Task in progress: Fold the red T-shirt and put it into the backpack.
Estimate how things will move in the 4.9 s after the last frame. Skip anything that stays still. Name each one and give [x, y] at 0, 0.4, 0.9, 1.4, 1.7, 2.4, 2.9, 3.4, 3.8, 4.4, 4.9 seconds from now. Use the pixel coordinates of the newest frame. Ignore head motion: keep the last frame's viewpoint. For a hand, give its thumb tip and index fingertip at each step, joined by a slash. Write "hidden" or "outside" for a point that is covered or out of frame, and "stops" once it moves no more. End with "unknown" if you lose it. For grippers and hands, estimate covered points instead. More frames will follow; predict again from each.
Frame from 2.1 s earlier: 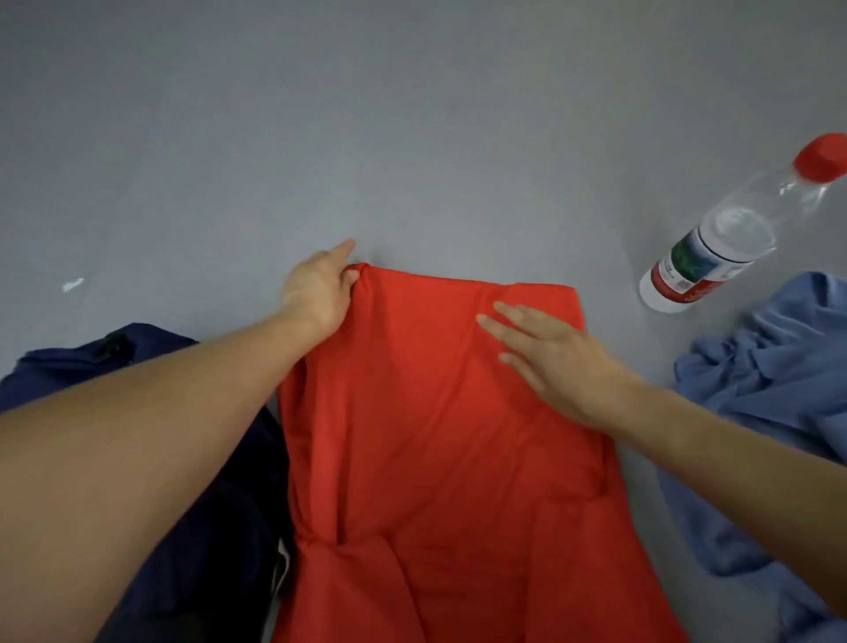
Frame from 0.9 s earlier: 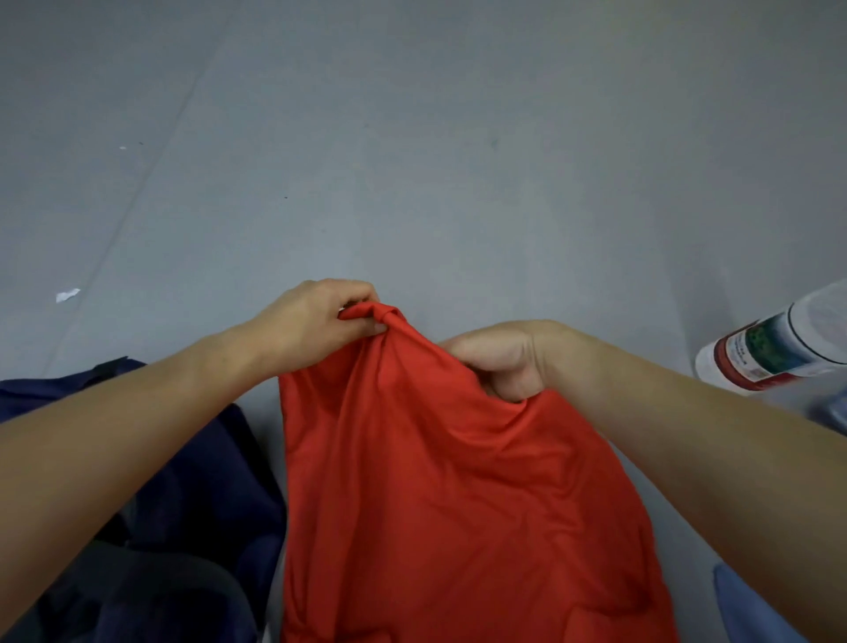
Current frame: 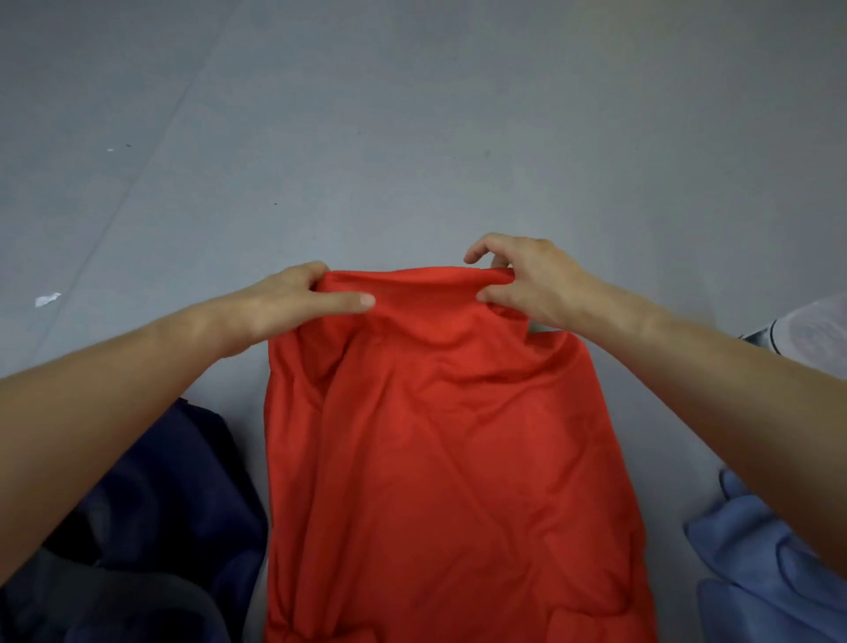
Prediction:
red T-shirt: [450, 477] [447, 451] [457, 455] [458, 583] [453, 577] [454, 558] [454, 492] [460, 490] [464, 495] [460, 507] [454, 431]
left hand: [371, 298]/[344, 305] [296, 261]/[260, 264] [356, 368]/[360, 320] outside/[384, 572] outside outside outside/[407, 616] outside/[379, 602] outside/[353, 640] outside [370, 508]/[381, 448]
right hand: [479, 295]/[467, 262] [550, 253]/[558, 254] [519, 332]/[526, 286] outside/[543, 601] outside outside outside/[515, 624] outside/[555, 620] outside outside [570, 541]/[568, 463]

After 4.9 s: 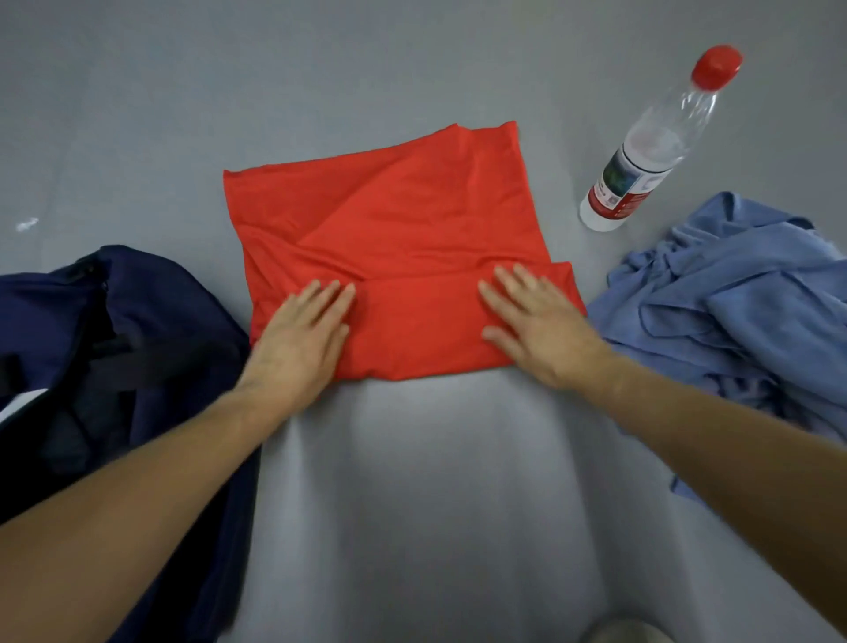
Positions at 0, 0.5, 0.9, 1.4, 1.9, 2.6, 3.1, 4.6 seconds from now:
red T-shirt: [397, 265] [418, 354] [409, 314] [411, 305] [415, 373] [411, 307] [426, 324] [401, 363]
left hand: [340, 329]/[344, 292] [333, 501]/[328, 421] [297, 391]/[306, 367] [362, 381]/[349, 321] [307, 461]/[320, 414] [351, 340]/[339, 293] [311, 288]/[311, 250] [403, 461]/[407, 409]
right hand: [490, 327]/[490, 282] [549, 487]/[535, 429] [560, 370]/[546, 355] [497, 392]/[501, 322] [563, 453]/[539, 419] [509, 344]/[508, 296] [550, 314]/[550, 285] [465, 542]/[437, 475]

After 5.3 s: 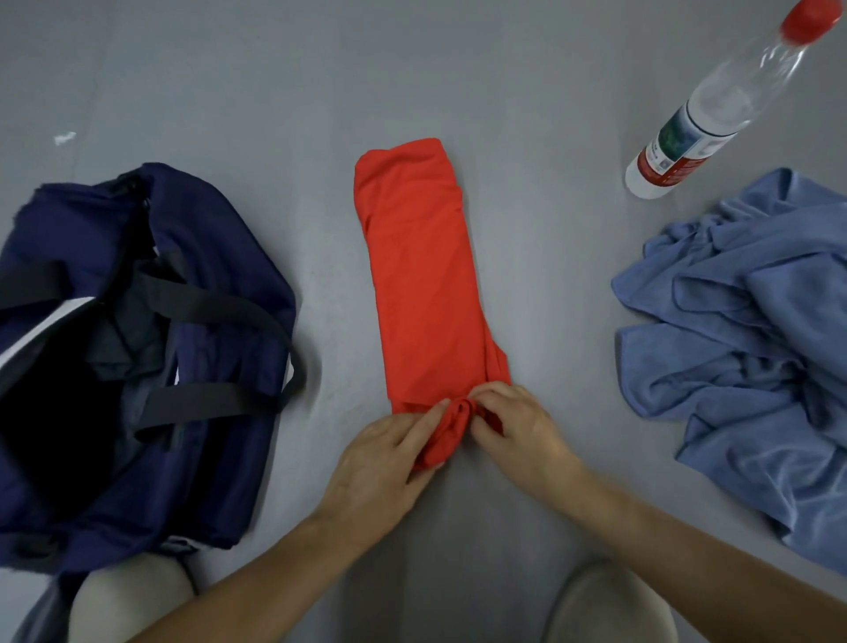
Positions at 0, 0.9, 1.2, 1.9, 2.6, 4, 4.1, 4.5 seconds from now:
red T-shirt: [426, 298] [426, 284] [424, 284] [424, 292] [418, 310] [417, 326] [418, 321] [389, 311]
left hand: [442, 462]/[445, 397] [432, 419]/[422, 355] [420, 408]/[419, 356] [428, 369]/[429, 345] [423, 379]/[420, 344] [407, 327]/[385, 293] [404, 331]/[391, 293] [343, 350]/[338, 337]
right hand: [469, 415]/[466, 419] [450, 416]/[442, 350] [463, 407]/[447, 348] [442, 410]/[438, 338] [450, 385]/[452, 352] [428, 386]/[421, 314] [429, 387]/[426, 306] [385, 339]/[405, 317]

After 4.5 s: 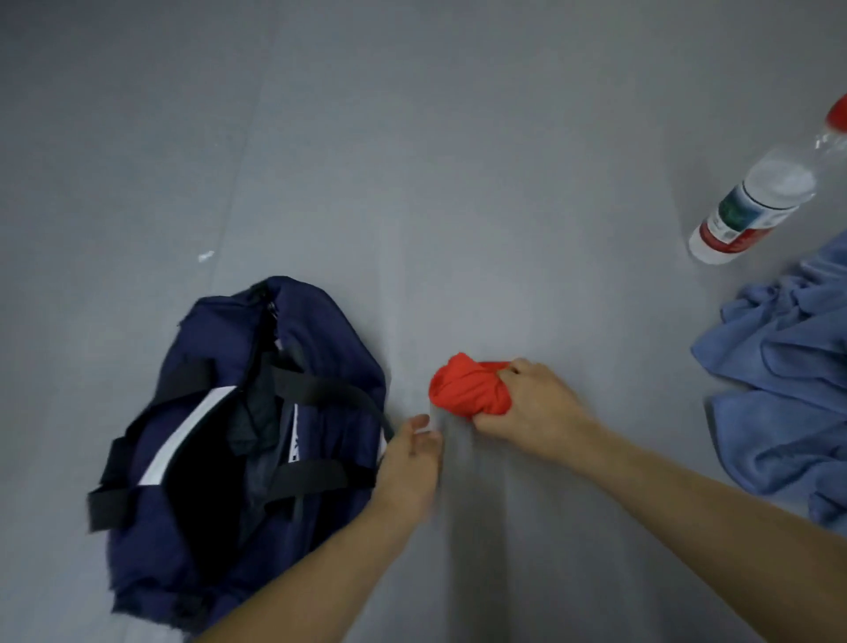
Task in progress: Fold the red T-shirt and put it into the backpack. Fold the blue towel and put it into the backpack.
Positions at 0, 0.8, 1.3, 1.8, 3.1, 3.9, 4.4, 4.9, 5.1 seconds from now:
red T-shirt: [474, 387] [223, 415] [267, 495] [286, 490] [301, 422] [288, 439] [278, 451] stops
blue towel: outside outside outside outside outside outside outside outside [506, 628]
left hand: [435, 426]/[428, 412] [234, 423]/[180, 370] [264, 501]/[231, 458] [281, 489]/[260, 455] [306, 438]/[293, 382] [800, 424]/[818, 357] outside unknown
right hand: [473, 415]/[487, 391] [253, 421]/[260, 416] [300, 507]/[289, 436] [325, 506]/[294, 425] [317, 522]/[315, 429] outside outside unknown

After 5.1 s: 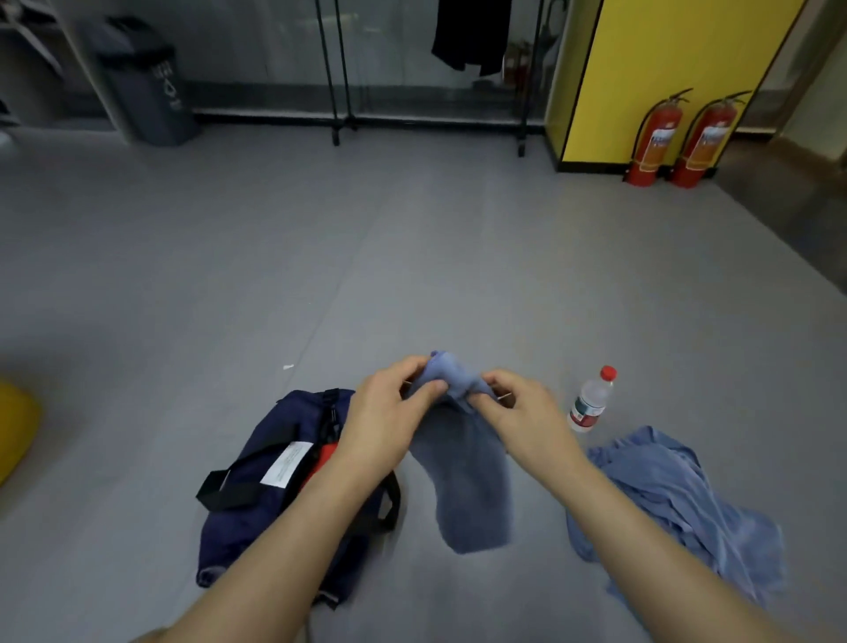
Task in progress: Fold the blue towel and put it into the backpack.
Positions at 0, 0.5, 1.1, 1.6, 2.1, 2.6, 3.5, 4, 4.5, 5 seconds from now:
blue towel: [461, 451] [391, 447] [421, 428] [457, 425] [505, 311] [498, 409] [479, 501] [475, 481] [471, 472] [470, 471]
left hand: [439, 383]/[445, 379] [400, 398]/[430, 392] [368, 384]/[371, 386] [384, 360]/[382, 364] [420, 233]/[430, 239] [420, 426]/[412, 442] [452, 478]/[452, 476] [454, 415]/[454, 395] [438, 382]/[442, 377] [444, 382]/[442, 378]
right hand: [470, 397]/[471, 401] [431, 418]/[420, 399] [504, 377]/[492, 387] [552, 359]/[543, 366] [612, 239]/[595, 238] [575, 445]/[564, 440] [503, 516]/[498, 525] [510, 439]/[514, 419] [507, 423]/[512, 403] [519, 400]/[516, 393]

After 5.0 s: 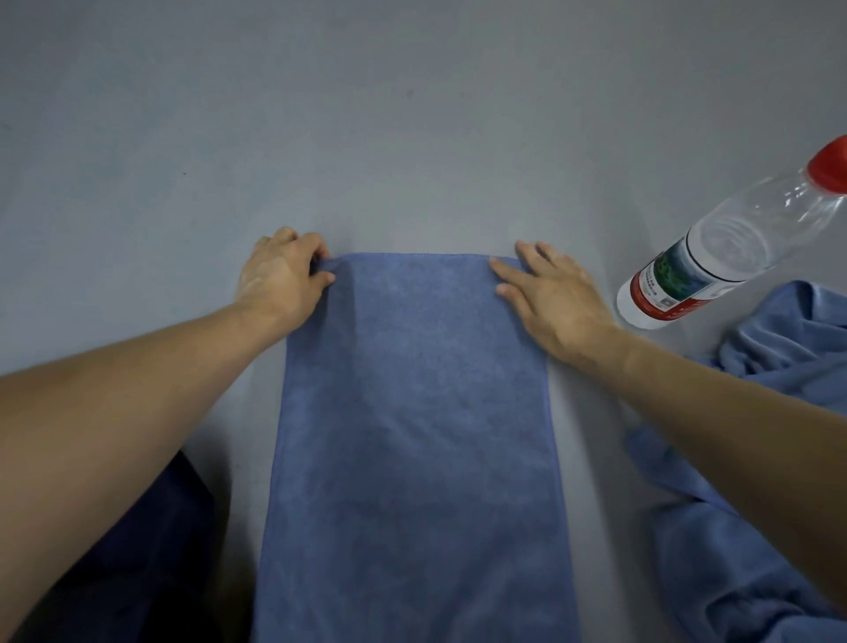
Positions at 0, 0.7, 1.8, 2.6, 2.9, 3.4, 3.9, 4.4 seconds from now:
blue towel: [417, 451] [423, 609] outside outside outside outside outside outside
left hand: [328, 271]/[320, 261] [261, 350]/[275, 344] outside [351, 537]/[351, 466] [317, 487]/[327, 464] [267, 548]/[275, 545] outside [413, 614]/[367, 536]
right hand: [504, 283]/[494, 261] [574, 373]/[559, 371] outside [544, 571]/[527, 478] [579, 495]/[560, 466] [650, 553]/[636, 542] outside outside/[499, 585]

